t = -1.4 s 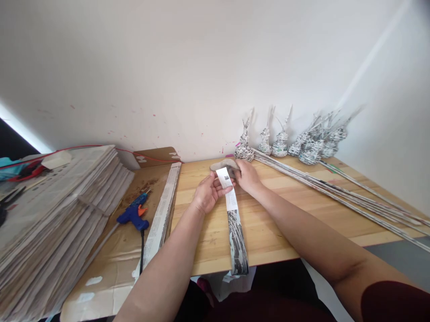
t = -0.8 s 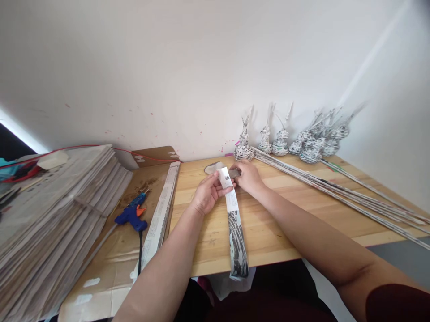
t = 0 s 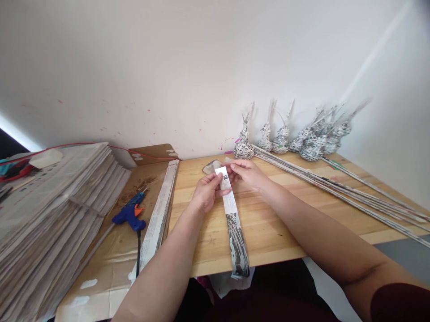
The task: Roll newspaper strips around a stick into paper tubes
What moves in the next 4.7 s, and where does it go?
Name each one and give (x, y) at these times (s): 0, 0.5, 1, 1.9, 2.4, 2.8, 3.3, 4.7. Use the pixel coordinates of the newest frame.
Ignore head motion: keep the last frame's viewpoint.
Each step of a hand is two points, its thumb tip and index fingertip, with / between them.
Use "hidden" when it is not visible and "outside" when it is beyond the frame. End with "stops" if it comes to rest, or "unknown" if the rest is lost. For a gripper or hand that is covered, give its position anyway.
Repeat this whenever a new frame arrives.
newspaper strip: (232, 219) (233, 221) (232, 220) (231, 219) (229, 221) (229, 221) (228, 221) (220, 222)
left hand: (224, 174)/(227, 173) (228, 177)/(230, 176) (229, 178)/(230, 175) (222, 176)/(225, 174) (224, 176)/(227, 175) (226, 176)/(228, 179) (226, 176)/(227, 179) (230, 179)/(231, 182)
right hand: (228, 164)/(223, 167) (225, 170)/(223, 172) (224, 171)/(225, 173) (224, 193)/(216, 178) (226, 173)/(221, 176) (225, 173)/(222, 176) (225, 175)/(220, 175) (224, 170)/(227, 176)

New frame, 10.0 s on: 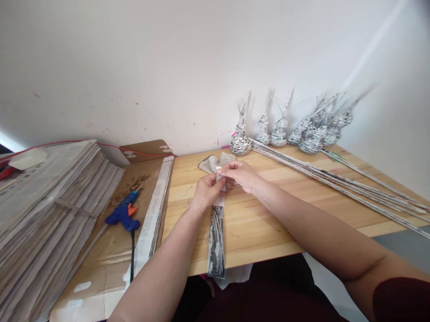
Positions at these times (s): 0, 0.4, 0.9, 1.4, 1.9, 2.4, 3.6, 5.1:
newspaper strip: (217, 220) (217, 220) (218, 220) (212, 220) (220, 219) (224, 219) (225, 218) (225, 215)
left hand: (231, 176)/(229, 181) (230, 176)/(230, 181) (232, 177)/(231, 182) (231, 176)/(234, 182) (234, 177)/(236, 183) (234, 177)/(237, 183) (235, 178)/(238, 184) (238, 181)/(240, 188)

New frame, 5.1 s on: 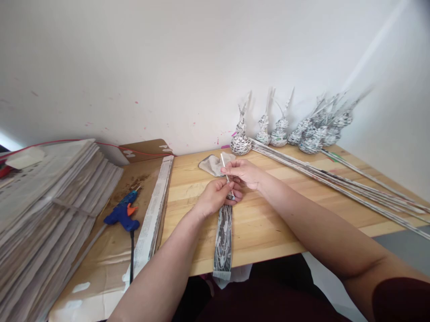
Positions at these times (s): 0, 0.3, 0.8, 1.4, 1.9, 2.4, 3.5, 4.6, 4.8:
right hand: (220, 170)/(228, 173) (221, 170)/(225, 172) (222, 168)/(228, 172) (222, 171)/(224, 175) (223, 171)/(230, 173) (224, 169)/(225, 173) (233, 168)/(228, 168) (221, 172)/(220, 175) (221, 171)/(226, 174)

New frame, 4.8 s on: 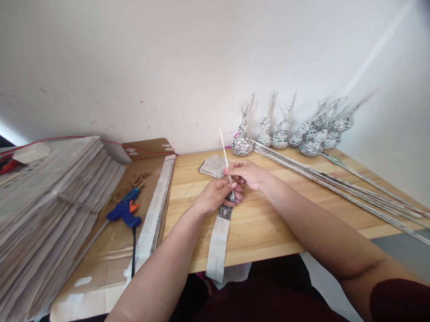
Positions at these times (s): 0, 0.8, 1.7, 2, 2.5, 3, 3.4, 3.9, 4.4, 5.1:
right hand: (223, 170)/(228, 174) (227, 168)/(230, 172) (227, 170)/(226, 174) (227, 169)/(226, 174) (227, 172)/(226, 176) (228, 171)/(231, 174) (229, 171)/(226, 175) (229, 170)/(233, 173) (230, 166)/(229, 172) (231, 163)/(230, 169)

